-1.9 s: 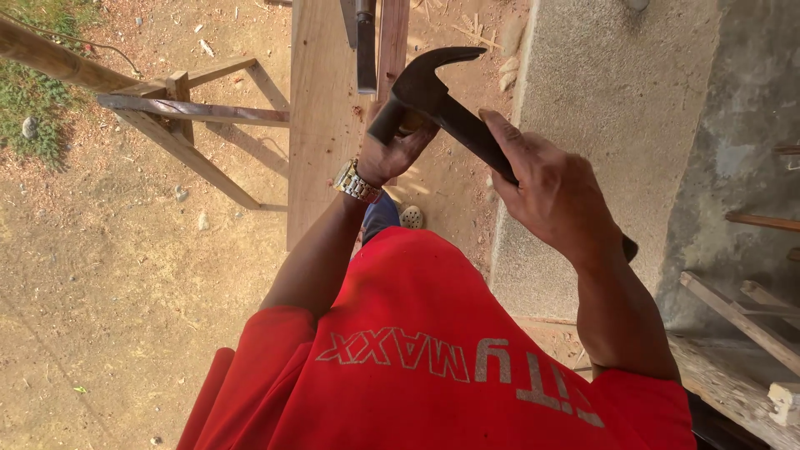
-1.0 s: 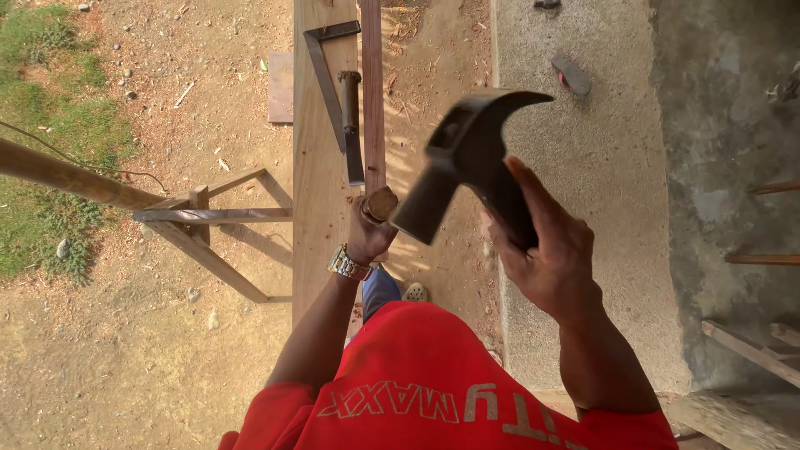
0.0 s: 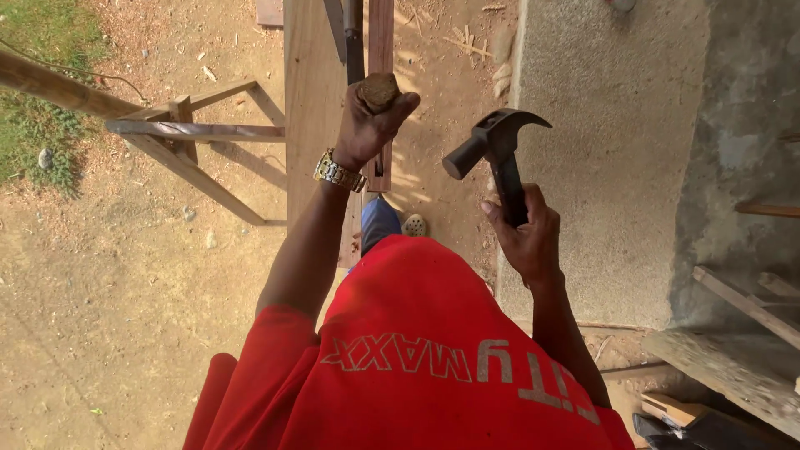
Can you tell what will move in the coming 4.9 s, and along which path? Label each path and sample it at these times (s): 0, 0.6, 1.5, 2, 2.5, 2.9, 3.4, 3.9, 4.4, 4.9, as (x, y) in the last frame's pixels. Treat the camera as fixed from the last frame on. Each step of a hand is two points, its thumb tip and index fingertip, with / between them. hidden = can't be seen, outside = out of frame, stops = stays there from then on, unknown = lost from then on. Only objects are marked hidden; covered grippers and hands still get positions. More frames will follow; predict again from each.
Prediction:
black claw hammer: (505, 175) (523, 183) (529, 177) (524, 177) (520, 160) (455, 154) (446, 155) (445, 193) (449, 197) (470, 165)
chisel with round wooden handle: (378, 96) (373, 103) (357, 144) (367, 150) (376, 150) (362, 154) hidden hidden hidden (352, 73)
left hand: (409, 88)/(392, 107) (416, 104)/(395, 88) (409, 135)/(383, 142) (414, 142)/(390, 149) (421, 144)/(399, 147) (409, 162)/(396, 156) (403, 167)/(386, 147) (411, 171)/(399, 168) (405, 165)/(402, 141) (394, 89)/(384, 83)
right hand: (483, 207)/(501, 202) (496, 206)/(515, 205) (501, 199)/(522, 199) (497, 195)/(518, 192) (498, 180)/(525, 174) (484, 169)/(491, 141) (473, 178)/(465, 107) (465, 197)/(467, 132) (469, 193)/(484, 131) (489, 201)/(489, 135)

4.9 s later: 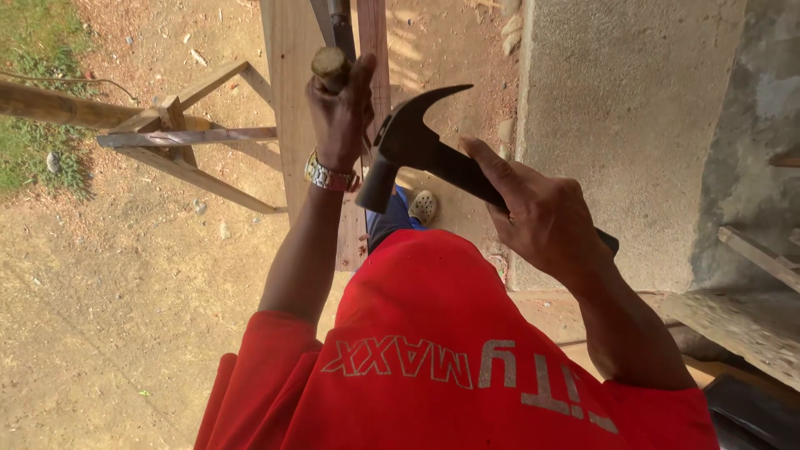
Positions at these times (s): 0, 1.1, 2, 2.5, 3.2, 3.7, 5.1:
black claw hammer: (456, 169) (520, 135) (440, 177) (453, 153) (441, 168) (433, 159) (534, 180)
chisel with round wooden handle: (332, 71) (411, 135) (399, 145) (393, 149) (375, 149) (362, 148) (346, 106)
left hand: (379, 84)/(368, 78) (438, 146)/(422, 133) (423, 169)/(402, 140) (421, 165)/(404, 132) (414, 167)/(390, 135) (400, 163)/(376, 128) (396, 106)/(372, 103)
right hand: (481, 202)/(472, 139) (512, 183)/(540, 118) (479, 190)/(483, 132) (501, 164)/(523, 106) (481, 190)/(454, 130) (469, 193)/(454, 130) (506, 209)/(532, 177)

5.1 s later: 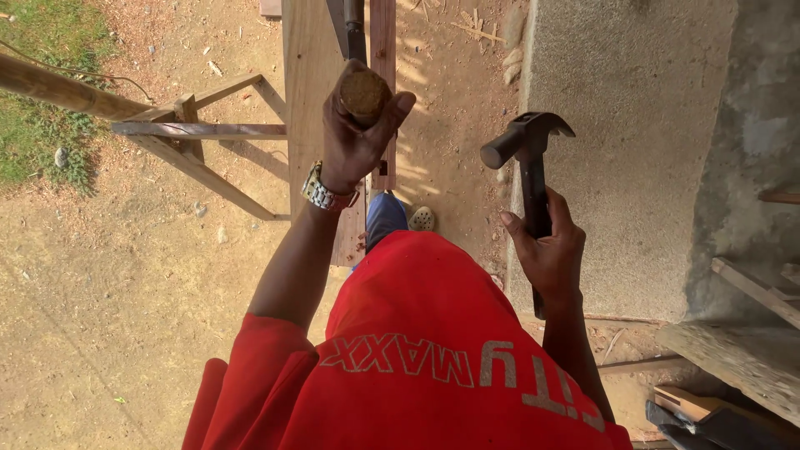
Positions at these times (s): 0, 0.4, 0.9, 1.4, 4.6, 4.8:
black claw hammer: (534, 188) (537, 188) (529, 191) (527, 182) (592, 83) (751, 169)
chisel with round wooden handle: (364, 99) (372, 64) (379, 63) (425, 69) (399, 96) (398, 86)
left hand: (411, 103)/(389, 99) (414, 68)/(397, 95) (421, 66)/(409, 82) (459, 81)/(442, 82) (403, 92)/(415, 88) (431, 94)/(423, 88)
right hand: (506, 214)/(532, 185) (509, 215)/(538, 186) (502, 217)/(532, 184) (500, 214)/(530, 178) (533, 143)/(576, 59) (725, 103)/(722, 106)

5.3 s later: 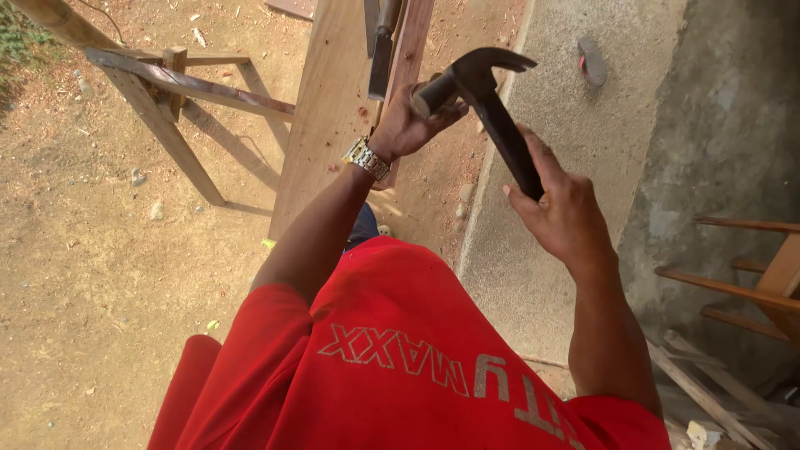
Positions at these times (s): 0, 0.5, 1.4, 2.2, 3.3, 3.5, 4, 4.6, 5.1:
black claw hammer: (502, 129) (702, 174) (514, 82) (478, 127) (515, 207) (511, 222) (509, 215) stops
chisel with round wooden handle: (431, 95) (441, 84) (426, 85) hidden (426, 34) (425, 21) (413, 64) (434, 33) (431, 36)
left hand: (457, 105)/(451, 98) (468, 105)/(458, 98) (455, 101)/(447, 97) (462, 111)/(455, 101) (458, 14)/(435, 32) (458, 9)/(440, 26) (435, 9)/(435, 26) (468, 40)/(444, 63) (469, 44)/(451, 65)
right hand: (511, 186)/(524, 118) outside (536, 142)/(600, 80) (491, 182)/(518, 118) (490, 228)/(523, 199) (491, 242)/(525, 216) (485, 247)/(515, 218) stops

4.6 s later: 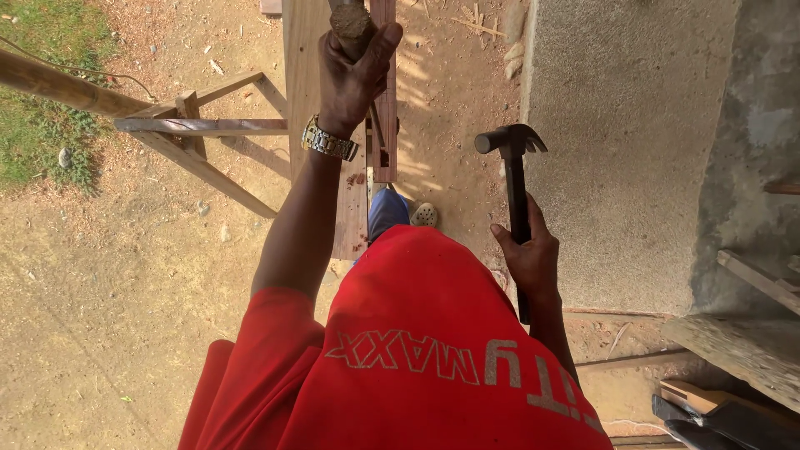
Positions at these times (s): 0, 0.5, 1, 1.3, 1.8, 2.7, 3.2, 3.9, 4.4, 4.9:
black claw hammer: (515, 194) (509, 193) (513, 185) (525, 162) (623, 72) (551, 45) (433, 89) (436, 63) (439, 110) (461, 66)
chisel with round wooden handle: (354, 37) (355, 40) (398, 42) (393, 39) (391, 41) (382, 69) (377, 70) (371, 72) (363, 113) (366, 86)
left hand: (390, 32)/(378, 63) (395, 36)/(388, 61) (435, 51)/(423, 59) (432, 51)/(426, 48) (429, 52)/(418, 51) (416, 71)/(404, 73) (392, 85)/(386, 62) (406, 79)/(401, 73) (399, 98)/(383, 115) (396, 90)/(387, 94)
right hand: (493, 228)/(521, 192) (487, 227)/(516, 190) (489, 221)/(519, 182) (500, 201)/(533, 157) (553, 137)/(591, 101) (522, 118)/(553, 52) (473, 144)/(462, 76) (470, 141)/(458, 68) (447, 155)/(458, 87) (450, 124)/(474, 39)

